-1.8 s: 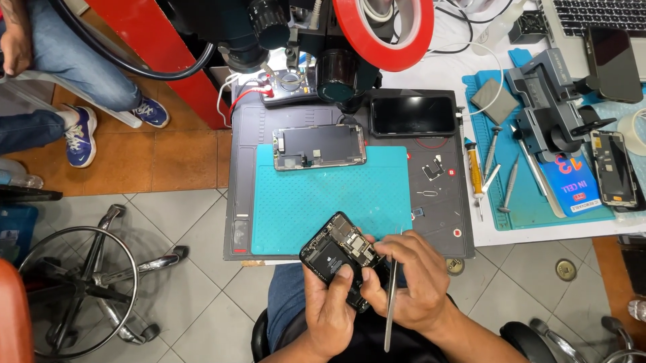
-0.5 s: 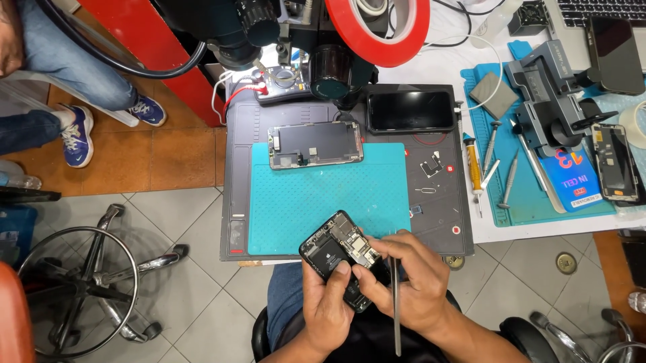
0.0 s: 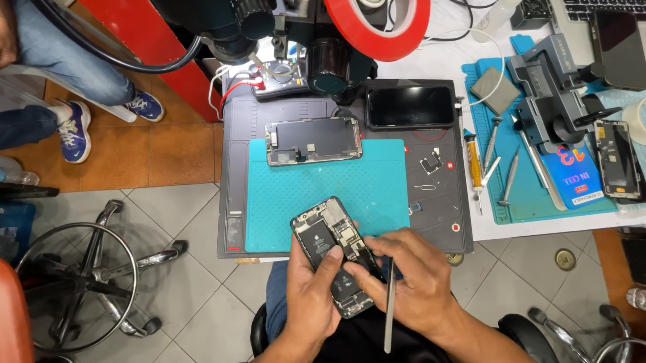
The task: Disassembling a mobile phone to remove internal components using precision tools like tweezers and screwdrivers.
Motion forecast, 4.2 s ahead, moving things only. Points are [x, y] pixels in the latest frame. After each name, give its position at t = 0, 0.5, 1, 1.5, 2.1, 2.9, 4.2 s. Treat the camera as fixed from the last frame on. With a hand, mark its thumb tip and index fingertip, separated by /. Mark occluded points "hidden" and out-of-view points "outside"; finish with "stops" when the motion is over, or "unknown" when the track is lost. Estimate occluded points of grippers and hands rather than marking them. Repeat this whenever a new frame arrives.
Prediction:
opened phone body with battery: [336, 257] [340, 267] [344, 272] [347, 273] [345, 273] [344, 272] [323, 248]
metal tweezers: [390, 302] [444, 275] [418, 249] [414, 251] [411, 248] [422, 245] [382, 274]
left hand: [338, 249]/[325, 217] [335, 249]/[338, 217] [339, 254]/[335, 229] [343, 257]/[338, 231] [344, 257]/[339, 229] [342, 255]/[340, 228] [326, 257]/[312, 224]
right hand: [347, 266]/[370, 240] [419, 258]/[415, 244] [373, 253]/[390, 248] [372, 253]/[384, 252] [372, 252]/[385, 249] [381, 249]/[392, 244] [345, 253]/[359, 228]

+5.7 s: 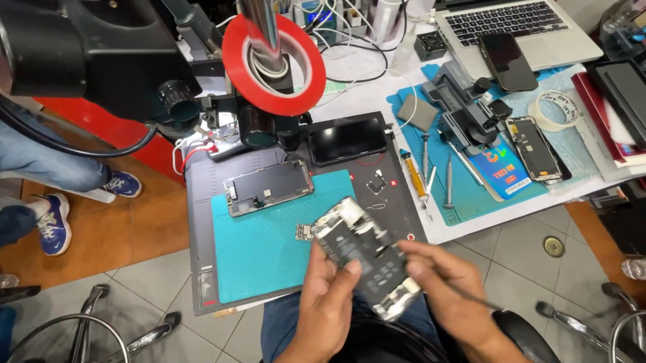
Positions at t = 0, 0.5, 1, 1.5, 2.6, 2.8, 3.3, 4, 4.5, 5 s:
opened phone body with battery: [365, 258] [449, 179] [432, 175] [443, 170] stops
metal tweezers: [459, 290] [511, 206] [480, 204] [497, 229] [431, 202] stops
smartphone in dark case: [507, 61] [507, 61] [507, 61] [507, 61] [507, 61] [507, 61] [509, 56] [554, 19] [515, 78] [464, 105]
left hand: [356, 262]/[346, 225] [305, 252]/[293, 217] [312, 246]/[298, 236] [309, 247]/[296, 235] [309, 243]/[297, 228] stops
right hand: [410, 266]/[400, 246] [489, 185]/[487, 173] [462, 186]/[463, 177] [491, 202]/[486, 182] [424, 204]/[423, 199] [415, 215]/[416, 201] [496, 65]/[552, 31] [520, 68]/outside [508, 87]/[510, 59] [468, 162]/[464, 85]

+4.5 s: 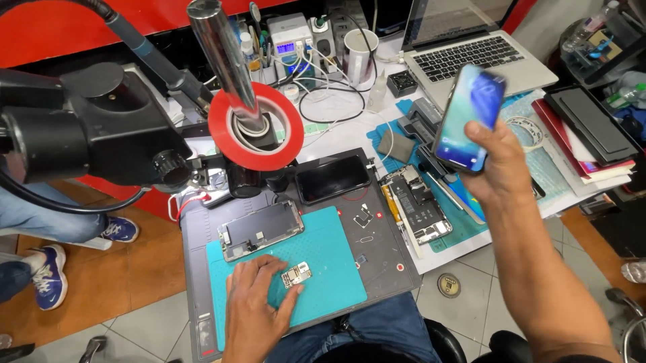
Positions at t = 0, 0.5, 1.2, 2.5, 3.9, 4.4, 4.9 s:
smartphone in dark case: [469, 118] [425, 148] [411, 157] [508, 88] [501, 93] stops
right hand: [463, 129]/[464, 99] [435, 199]/[425, 129] [405, 225]/[410, 154] [506, 131]/[503, 87] [470, 140]/[499, 98] [473, 142]/[503, 96] [490, 134]/[503, 95]

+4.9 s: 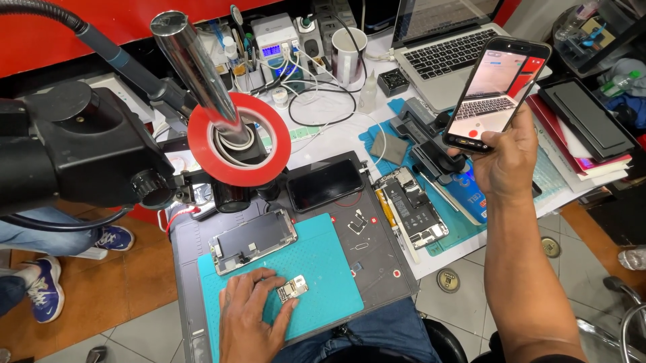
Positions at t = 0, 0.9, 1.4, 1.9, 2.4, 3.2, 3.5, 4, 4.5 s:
smartphone in dark case: [497, 95] [488, 100] [479, 105] [483, 109] [491, 101] [506, 93] [507, 91] [511, 93] [504, 103]
right hand: [484, 135]/[496, 95] [483, 138]/[488, 101] [457, 143]/[480, 106] [442, 148]/[487, 111] [445, 155]/[494, 103] [451, 143]/[516, 87] [452, 139]/[516, 86] [457, 134]/[522, 86] [466, 131]/[532, 80]

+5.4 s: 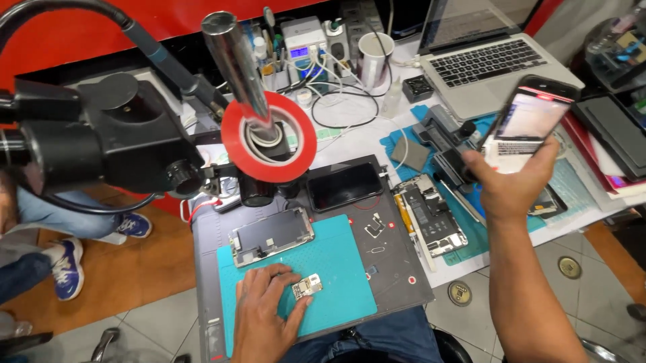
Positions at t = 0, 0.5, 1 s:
smartphone in dark case: [528, 125] [533, 156] [543, 178]
right hand: [468, 150]/[526, 133] [489, 183]/[539, 158] [508, 187]/[561, 171]

